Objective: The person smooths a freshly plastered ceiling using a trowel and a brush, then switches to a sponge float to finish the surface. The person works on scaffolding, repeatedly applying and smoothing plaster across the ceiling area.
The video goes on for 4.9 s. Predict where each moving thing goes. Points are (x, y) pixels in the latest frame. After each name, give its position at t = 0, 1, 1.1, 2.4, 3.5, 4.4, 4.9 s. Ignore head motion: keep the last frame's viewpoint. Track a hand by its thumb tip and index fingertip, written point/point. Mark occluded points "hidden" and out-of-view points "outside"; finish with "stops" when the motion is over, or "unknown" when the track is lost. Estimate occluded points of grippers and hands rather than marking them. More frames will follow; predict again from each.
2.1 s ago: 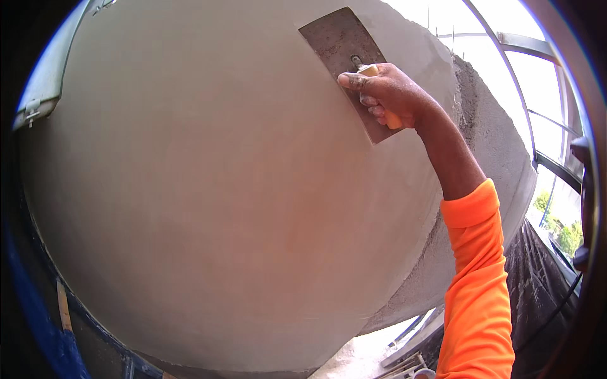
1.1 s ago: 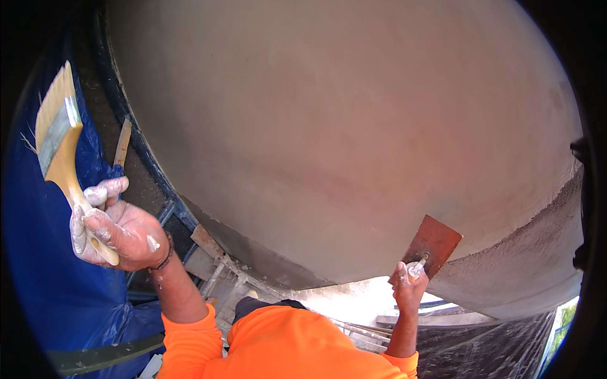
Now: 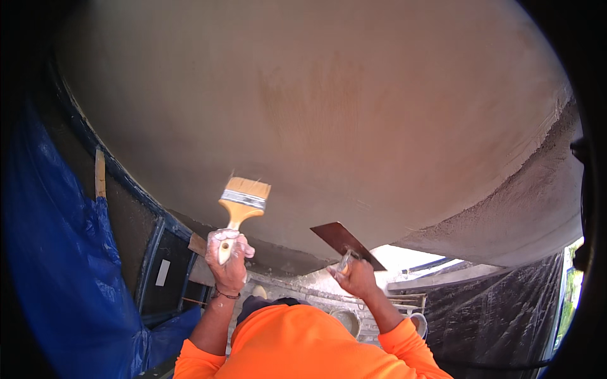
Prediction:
steel trowel with orange handle: (349, 247) (352, 202) (350, 199) (494, 61) (304, 173) (364, 191) (352, 207)
wooden-handled paintbrush: (242, 207) (205, 308) (205, 306) (210, 303) (204, 313) (211, 317) (212, 313)
left hand: (238, 242)/(234, 238) (199, 314)/(195, 312) (198, 310)/(195, 307) (204, 300)/(197, 297) (203, 314)/(199, 311) stops
right hand: (328, 270)/(348, 274) (347, 217)/(354, 212) (344, 215)/(352, 210) (482, 57)/(485, 76) (289, 195)/(307, 194) (346, 218)/(362, 214) (345, 227)/(351, 221)

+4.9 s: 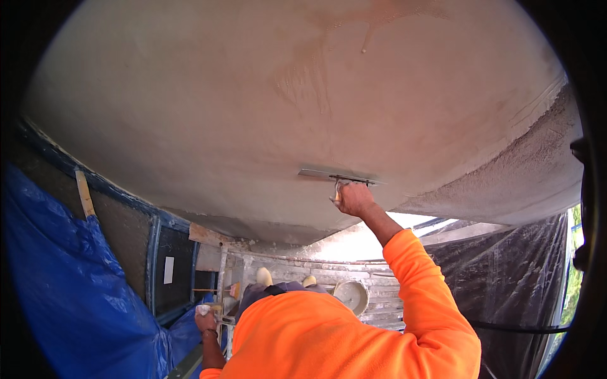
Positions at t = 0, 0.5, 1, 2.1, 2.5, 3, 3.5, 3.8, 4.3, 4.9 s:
steel trowel with orange handle: (341, 179) (329, 110) outside (360, 186) (367, 150) (499, 50) (541, 156) (408, 242) (361, 317) (379, 216)
wooden-handled paintbrush: (217, 307) (222, 300) (226, 294) (221, 304) (227, 314) (230, 289) (226, 287) (233, 287) (227, 295) (208, 276)
left hand: (211, 309)/(207, 308) (218, 299)/(212, 295) (221, 289)/(217, 287) (219, 306)/(215, 303) (227, 310)/(216, 304) (225, 288)/(218, 284) (222, 287)/(216, 283) (229, 287)/(223, 283) (225, 295)/(221, 291) (205, 277)/(201, 271)
right hand: (336, 201)/(343, 194) (314, 149)/(336, 148) (411, 24)/(443, 54) (354, 205)/(359, 199) (356, 179)/(368, 173) (481, 67)/(488, 92) (530, 158)/(525, 163) (392, 256)/(397, 260) (357, 322)/(362, 323) (382, 214)/(379, 219)

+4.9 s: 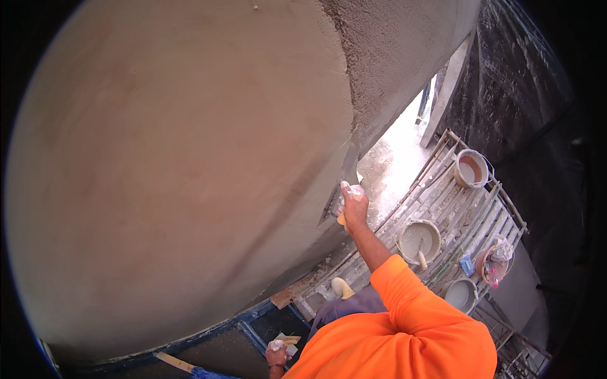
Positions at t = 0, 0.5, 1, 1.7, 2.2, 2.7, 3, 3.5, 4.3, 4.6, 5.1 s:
steel trowel with orange handle: (342, 188) (312, 160) (223, 91) (265, 217) (285, 178) (143, 210) (186, 300) (287, 208) (162, 290) (282, 287) (354, 275)
wooden-handled paintbrush: (287, 341) hidden hidden (264, 332) (252, 347) (259, 329) (264, 326) (267, 353) (268, 341) (268, 326) (327, 301)
right hand: (343, 184)/(346, 190) (316, 156)/(319, 167) (217, 89)/(234, 106) (273, 207)/(277, 217) (285, 175)/(290, 188) (156, 231)/(171, 228) (200, 306)/(201, 298) (295, 203)/(295, 211) (176, 299)/(186, 291) (284, 292)/(294, 284) (363, 262)/(353, 272)

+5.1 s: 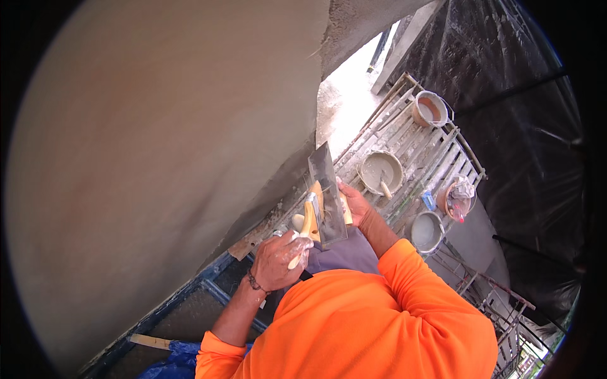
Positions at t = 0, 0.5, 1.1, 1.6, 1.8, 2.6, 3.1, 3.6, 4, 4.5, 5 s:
steel trowel with orange handle: (328, 193) (358, 197) (367, 212) (358, 222) (369, 228) (344, 212) (365, 215) (348, 228) (333, 205) (310, 172) (296, 152)
wooden-handled paintbrush: (309, 218) (364, 215) (364, 205) (297, 237) (313, 231) (426, 226) (434, 232) (324, 170) (280, 214) (301, 208) (290, 206)
left hand: (304, 252)/(308, 243) (361, 246)/(366, 237) (361, 234)/(364, 223) (305, 245)/(298, 241) (317, 241)/(311, 237) (426, 232)/(424, 229) (433, 233)/(430, 232) (322, 182)/(322, 178) (280, 229)/(276, 223) (303, 214)/(300, 212) (295, 211)/(291, 207)
right hand: (336, 178)/(327, 190) (362, 183)/(357, 193) (367, 195)/(369, 207) (360, 211)/(362, 219) (368, 219)/(369, 226) (334, 222)/(332, 223) (357, 220)/(358, 227) (342, 236)/(349, 236) (328, 215)/(336, 218) (315, 182)/(314, 176) (298, 162)/(296, 157)

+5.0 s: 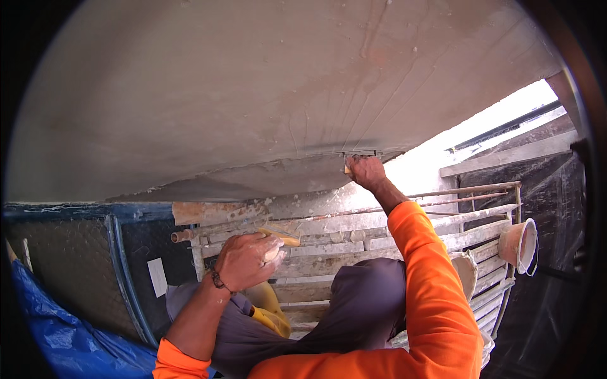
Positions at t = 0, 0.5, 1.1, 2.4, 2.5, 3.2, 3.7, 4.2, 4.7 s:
steel trowel with orange handle: (357, 154) (367, 122) hidden (305, 132) (307, 131) (303, 144) (302, 82) hidden hidden
wooden-handled paintbrush: (278, 240) (291, 241) (312, 241) (286, 251) (287, 251) (281, 249) (287, 242) hidden hidden
left hand: (280, 259)/(277, 244) (288, 256)/(286, 241) (307, 253)/(305, 237) (311, 284)/(316, 278) (311, 283)/(316, 277) (306, 280)/(314, 272) (314, 271)/(320, 264) (316, 268)/(323, 257) (313, 268)/(319, 256)
right hand: (348, 172)/(351, 162) (360, 151)/(371, 138) (460, 7)/(493, 8) (298, 165)/(317, 153) (299, 168)/(318, 156) (305, 170)/(312, 157) (299, 138)/(330, 122) outside unknown

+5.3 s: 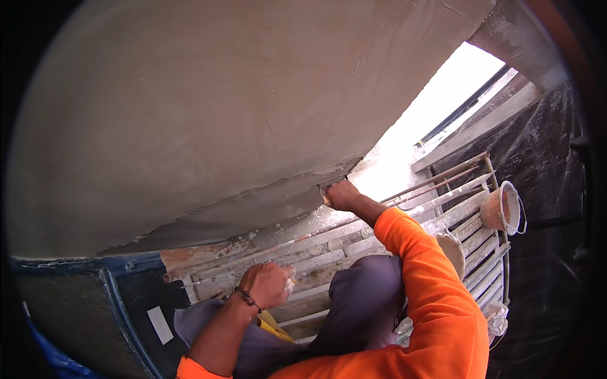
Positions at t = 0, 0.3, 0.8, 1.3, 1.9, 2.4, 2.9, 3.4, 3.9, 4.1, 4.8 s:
steel trowel with orange handle: (331, 184) (328, 169) (331, 146) (352, 81) hidden (485, 9) (309, 180) (301, 164) (312, 106) (318, 52) hidden
wooden-handled paintbrush: (291, 280) (284, 279) (291, 274) (294, 270) (302, 268) (300, 271) (298, 274) (266, 260) hidden hidden hidden
left hand: (288, 288)/(287, 278) (284, 286)/(282, 274) (288, 281)/(288, 266) (292, 276)/(291, 265) (298, 273)/(299, 260) (296, 276)/(297, 266) (289, 286)/(295, 278) (286, 282)/(292, 272) (292, 280)/(293, 266) (295, 274)/(296, 263) (309, 267)/(306, 258)
right hand: (331, 203)/(332, 196) (327, 187)/(328, 180) (337, 168)/(338, 159) (361, 118)/(375, 109) unknown

